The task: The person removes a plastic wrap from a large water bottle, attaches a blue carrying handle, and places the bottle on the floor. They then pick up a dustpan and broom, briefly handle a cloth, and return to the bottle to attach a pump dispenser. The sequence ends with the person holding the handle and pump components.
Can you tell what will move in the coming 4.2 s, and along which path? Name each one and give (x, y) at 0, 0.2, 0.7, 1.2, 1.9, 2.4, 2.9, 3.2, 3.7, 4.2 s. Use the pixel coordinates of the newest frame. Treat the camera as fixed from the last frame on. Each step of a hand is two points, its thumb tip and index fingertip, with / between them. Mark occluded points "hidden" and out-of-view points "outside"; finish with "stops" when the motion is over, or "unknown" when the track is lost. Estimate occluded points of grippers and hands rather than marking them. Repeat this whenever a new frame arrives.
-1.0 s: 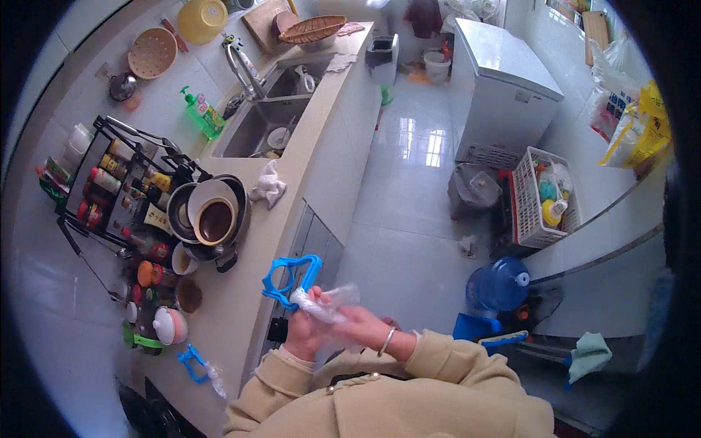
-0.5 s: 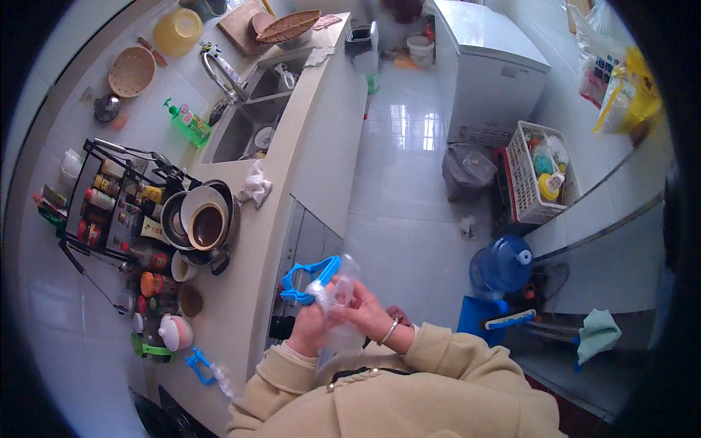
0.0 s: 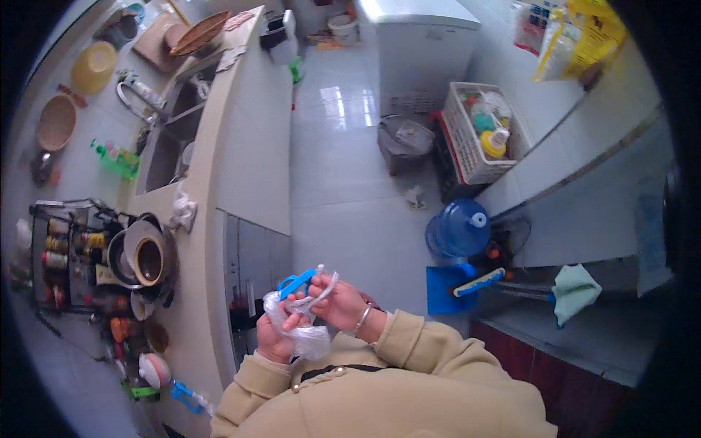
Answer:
blue carrying handle with plastic wrap: (291, 293) (291, 276) (293, 236) (321, 207) (446, 147) (467, 147) (450, 207) (449, 234) (440, 227) (446, 225)
white patterned paper cup: (501, 137) (501, 137) (501, 137) (501, 137) (501, 137) (496, 144) (485, 206) (476, 231) (477, 230) (484, 248)
left hand: (277, 300)/(288, 295) (278, 282)/(289, 280) (287, 239)/(297, 241) (318, 216)/(327, 221) (459, 153)/(460, 158) (476, 151)/(479, 155) (460, 215)/(459, 222) (455, 242)/(453, 249) (446, 235)/(445, 243) (459, 232)/(448, 233)
right hand: (320, 275)/(319, 287) (319, 277)/(314, 277) (309, 244)/(310, 248) (349, 219)/(341, 217) (467, 149)/(470, 146) (497, 152)/(502, 136) (484, 217)/(495, 208) (474, 245)/(484, 235) (477, 240)/(485, 230) (485, 256)/(496, 253)

